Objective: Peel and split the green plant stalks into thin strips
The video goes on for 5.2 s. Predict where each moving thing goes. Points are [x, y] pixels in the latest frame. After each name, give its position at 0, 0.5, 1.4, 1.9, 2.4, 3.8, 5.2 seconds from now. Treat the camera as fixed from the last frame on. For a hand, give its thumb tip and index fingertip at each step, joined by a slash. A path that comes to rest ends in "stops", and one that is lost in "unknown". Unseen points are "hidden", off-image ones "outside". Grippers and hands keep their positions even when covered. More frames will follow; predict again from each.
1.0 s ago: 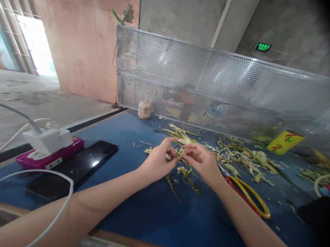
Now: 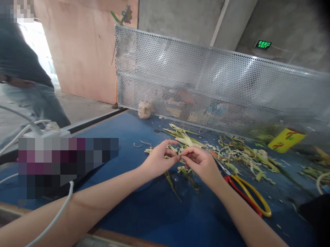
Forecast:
left hand: [181, 158]/[179, 145] [180, 162]/[181, 144] [180, 158]/[182, 141] [182, 159]/[183, 141] [180, 159]/[182, 142] [181, 165]/[185, 147] [178, 155]/[179, 139]
right hand: [183, 157]/[182, 156] [183, 157]/[185, 157] [182, 159]/[183, 154] [184, 156]/[180, 154] [184, 155]/[181, 155] [187, 151]/[184, 154] [183, 157]/[185, 155]

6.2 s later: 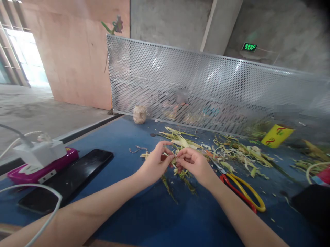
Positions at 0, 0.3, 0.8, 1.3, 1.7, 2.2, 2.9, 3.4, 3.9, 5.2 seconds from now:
left hand: [175, 156]/[173, 146] [173, 153]/[170, 143] [172, 155]/[170, 141] [170, 150]/[165, 142] [173, 154]/[170, 145] [179, 155]/[170, 140] [176, 153]/[171, 141] [177, 154]/[172, 140] [179, 158]/[169, 138] [177, 154]/[171, 140]
right hand: [177, 160]/[178, 158] [177, 157]/[180, 156] [173, 162]/[175, 170] [178, 157]/[178, 162] [176, 160]/[176, 159] [178, 155]/[179, 158] [179, 155]/[178, 156] [178, 156]/[178, 162] [179, 155]/[174, 155] [176, 159]/[176, 154]

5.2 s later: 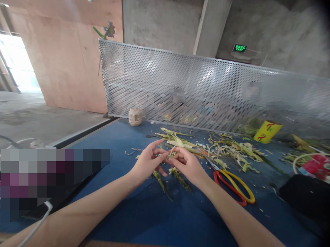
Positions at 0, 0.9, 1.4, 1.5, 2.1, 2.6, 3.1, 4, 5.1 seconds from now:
left hand: [170, 154]/[165, 140] [167, 152]/[165, 142] [173, 161]/[165, 138] [173, 161]/[167, 139] [175, 160]/[167, 141] [174, 163]/[168, 145] [168, 158]/[165, 135] [164, 161]/[173, 142] [168, 163]/[168, 141]
right hand: [169, 159]/[170, 154] [169, 160]/[167, 154] [173, 155]/[169, 156] [172, 156]/[169, 158] [172, 156]/[171, 160] [175, 153]/[170, 157] [170, 159]/[170, 161] [171, 162]/[169, 163] [175, 157]/[168, 158]

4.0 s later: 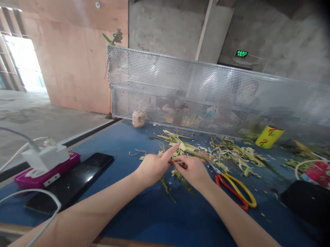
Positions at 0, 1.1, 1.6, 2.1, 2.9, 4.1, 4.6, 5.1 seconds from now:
left hand: [168, 162]/[177, 144] [172, 165]/[171, 143] [172, 162]/[170, 140] [172, 163]/[170, 140] [172, 169]/[175, 145] [176, 169]/[178, 147] [180, 170]/[174, 142] [176, 166]/[174, 143]
right hand: [174, 163]/[172, 165] [178, 159]/[171, 159] [178, 161]/[170, 161] [179, 163]/[176, 170] [176, 166]/[175, 160] [177, 164]/[181, 171] [183, 154]/[185, 162] [178, 161]/[183, 168]

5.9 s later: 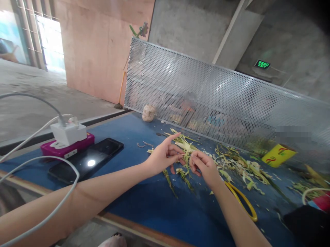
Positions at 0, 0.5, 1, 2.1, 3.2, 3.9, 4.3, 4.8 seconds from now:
thin green plant stalk: [186, 156] [186, 157] [186, 158] [185, 160] [186, 155] [180, 153] stops
left hand: [184, 157]/[180, 133] [181, 158]/[183, 136] [180, 158]/[181, 130] [186, 166]/[183, 135] [184, 167]/[191, 141] [177, 146]/[176, 132] [174, 149]/[177, 142] [174, 157]/[175, 146]
right hand: [190, 156]/[193, 165] [189, 157]/[192, 166] [191, 158]/[195, 167] [185, 161]/[190, 163] [190, 156]/[192, 159] [183, 158]/[181, 158] stops

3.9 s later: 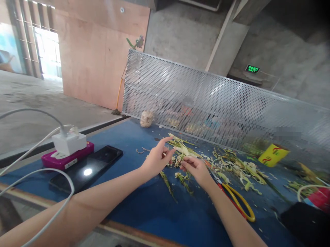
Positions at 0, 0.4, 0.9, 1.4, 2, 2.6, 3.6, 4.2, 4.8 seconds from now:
left hand: [175, 151]/[173, 138] [173, 154]/[175, 147] [173, 161]/[174, 150] [175, 167]/[175, 152] [175, 164]/[177, 150] [168, 157]/[171, 148] [177, 160]/[174, 144] [182, 163]/[171, 140] [178, 152]/[168, 142]
right hand: [181, 162]/[180, 162] [181, 162]/[180, 163] [183, 164]/[181, 163] [180, 166]/[178, 165] [181, 163]/[176, 163] [180, 163]/[176, 162] [184, 159]/[180, 165] [181, 164]/[177, 169] [174, 169]/[173, 166]

